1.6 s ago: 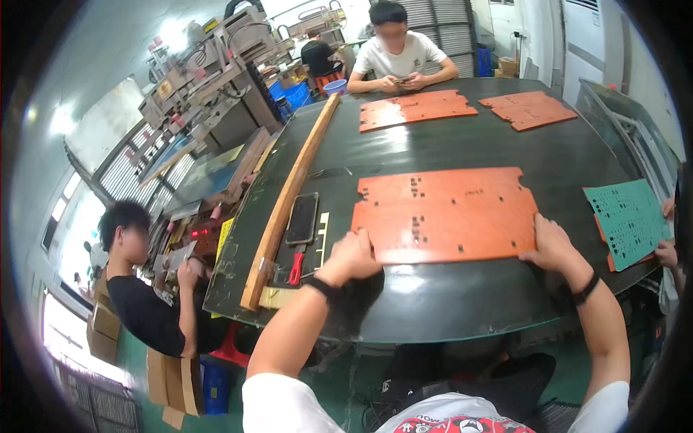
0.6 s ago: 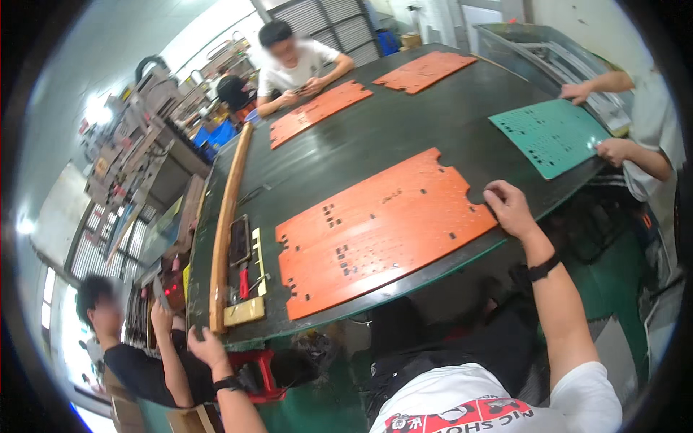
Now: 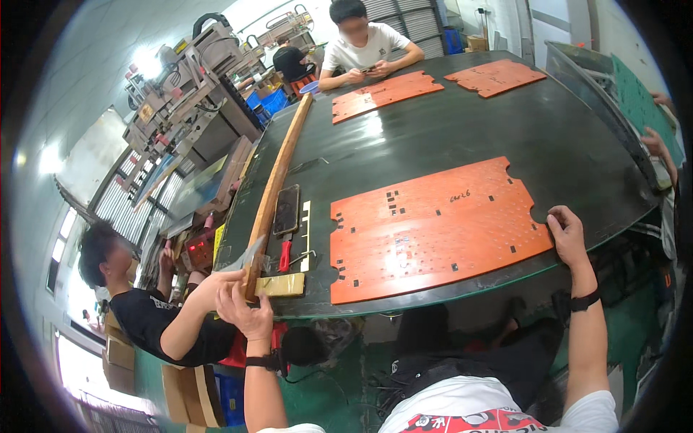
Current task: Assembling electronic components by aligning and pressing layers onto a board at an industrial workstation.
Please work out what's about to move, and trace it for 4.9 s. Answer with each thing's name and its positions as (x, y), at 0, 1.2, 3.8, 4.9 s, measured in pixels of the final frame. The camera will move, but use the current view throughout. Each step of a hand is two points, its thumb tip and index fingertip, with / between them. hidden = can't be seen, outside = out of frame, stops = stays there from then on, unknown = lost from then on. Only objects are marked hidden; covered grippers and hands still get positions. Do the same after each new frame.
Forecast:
translucent keyboard membrane sheet: (247, 258) (263, 260) (283, 115) (437, 245)
left hand: (257, 294)/(235, 283) (255, 277)/(243, 252) (122, 69)/(119, 14) (335, 277)/(334, 280)
right hand: (549, 216)/(551, 216) (553, 219)/(554, 219) (434, 268)/(417, 281) (545, 206)/(544, 208)

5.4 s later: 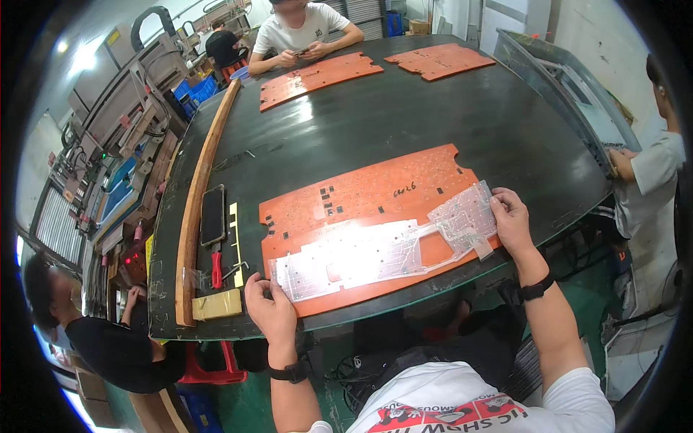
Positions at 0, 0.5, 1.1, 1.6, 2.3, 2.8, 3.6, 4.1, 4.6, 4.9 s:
translucent keyboard membrane sheet: (379, 249) (385, 247) (386, 246) (379, 244) (391, 238) (371, 250) (380, 249) (384, 239) (377, 247) (374, 253)
left hand: (272, 281)/(269, 287) (309, 293)/(288, 276) (308, 292)/(283, 273) (406, 286)/(374, 247) (325, 298)/(286, 262) (459, 258)/(433, 221) (323, 293)/(291, 253) (317, 293)/(287, 252) (307, 292)/(283, 252) (269, 288)/(257, 255)
right hand: (493, 200)/(491, 203) (481, 205)/(483, 204) (479, 209)/(482, 197) (464, 246)/(463, 219) (355, 280)/(353, 238) (439, 241)/(455, 197) (450, 237)/(465, 193) (395, 253)/(406, 209) (439, 222)/(462, 186) (464, 199)/(473, 179)

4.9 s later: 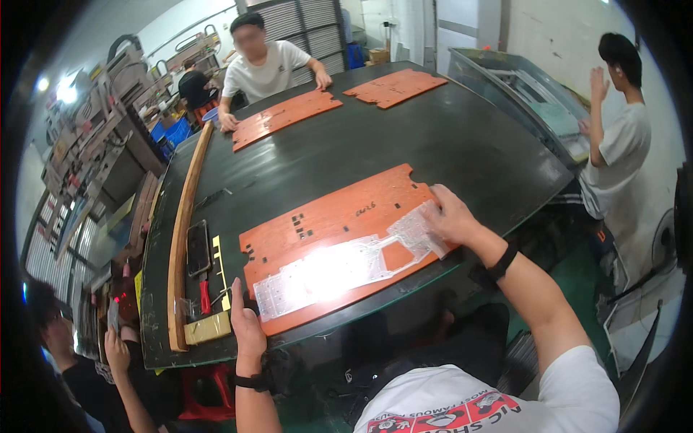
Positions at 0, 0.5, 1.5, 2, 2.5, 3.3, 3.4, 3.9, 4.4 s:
translucent keyboard membrane sheet: (344, 266) (349, 261) (466, 115) (245, 99) (371, 271) (376, 281) (376, 282) (373, 285) (368, 291)
left hand: (253, 307)/(240, 280) (220, 313)/(232, 285) (276, 303)/(262, 284) (443, 311)/(441, 271) (323, 316)/(304, 289) (239, 334)/(247, 330) (238, 333)/(246, 331) (240, 335)/(249, 336) (246, 335)/(252, 339)
right hand: (421, 208)/(429, 190) (261, 314)/(272, 304) (455, 13)/(464, 17) outside (463, 205)/(460, 215) (456, 234)/(451, 244) (456, 235)/(451, 245) (458, 233)/(456, 243) (463, 233)/(461, 243)

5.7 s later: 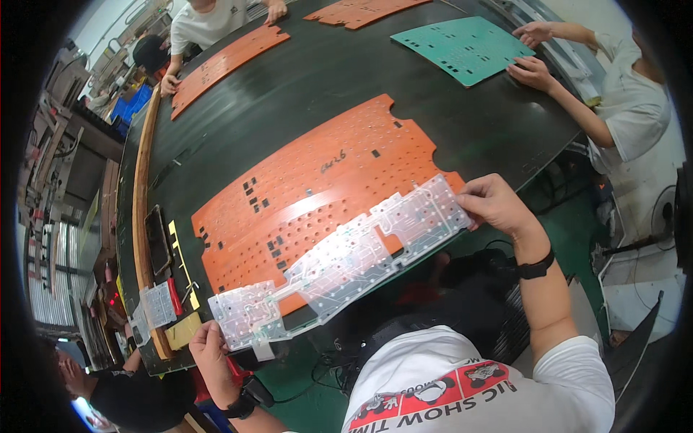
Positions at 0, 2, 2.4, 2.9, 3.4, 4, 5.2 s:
translucent keyboard membrane sheet: (344, 265) (341, 267) (345, 266) (341, 268) (357, 265) (357, 264) (230, 343)
left hand: (211, 324)/(219, 324) (218, 322)/(219, 313) (223, 321)/(220, 313) (213, 323)/(211, 318) (212, 326)/(209, 319) (207, 332)/(199, 327) (184, 380)/(181, 379)
right hand: (458, 198)/(459, 210) (467, 185)/(467, 197) (471, 187)/(469, 197) (454, 198)/(452, 205) (454, 200)/(453, 209) (459, 201)/(460, 211) (318, 268)/(326, 277)

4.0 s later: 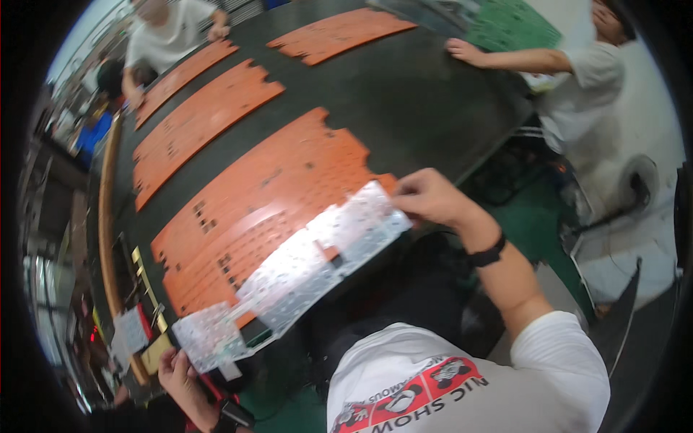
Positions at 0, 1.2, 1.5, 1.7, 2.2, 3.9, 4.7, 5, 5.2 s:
translucent keyboard membrane sheet: (292, 276) (184, 368) (185, 362) (187, 342) (253, 249) (258, 253) stops
left hand: (179, 353)/(172, 350) (170, 404)/(167, 403) (172, 407)/(169, 407) (164, 394)/(161, 393) (190, 297)/(188, 295) (151, 406)/(151, 392) (184, 381)/(190, 380) (165, 411)/(169, 417) outside/(194, 431)
right hand: (395, 202)/(398, 211) (260, 283)/(270, 290) (251, 284)/(261, 292) (274, 259)/(282, 266) (390, 190)/(392, 195) unknown

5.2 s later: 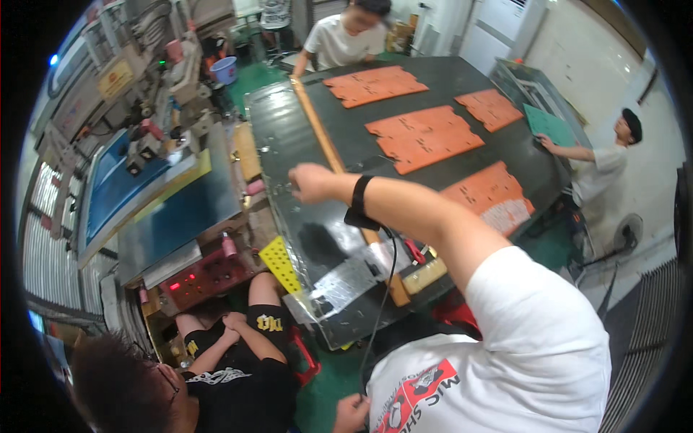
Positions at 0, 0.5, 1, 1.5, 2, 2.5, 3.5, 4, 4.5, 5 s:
left hand: (367, 402)/(364, 398) (258, 321)/(258, 327) (244, 326)/(241, 333) (242, 322)/(241, 329) (359, 377)/(357, 375) (442, 336)/(441, 330) (494, 303)/(489, 300) (492, 302)/(485, 299) stops
right hand: (296, 195)/(297, 186) (262, 193)/(260, 190) (249, 199)/(250, 200) (249, 193)/(250, 194) (341, 163)/(341, 153) (534, 223)/(531, 221) (528, 210)/(521, 217) stops

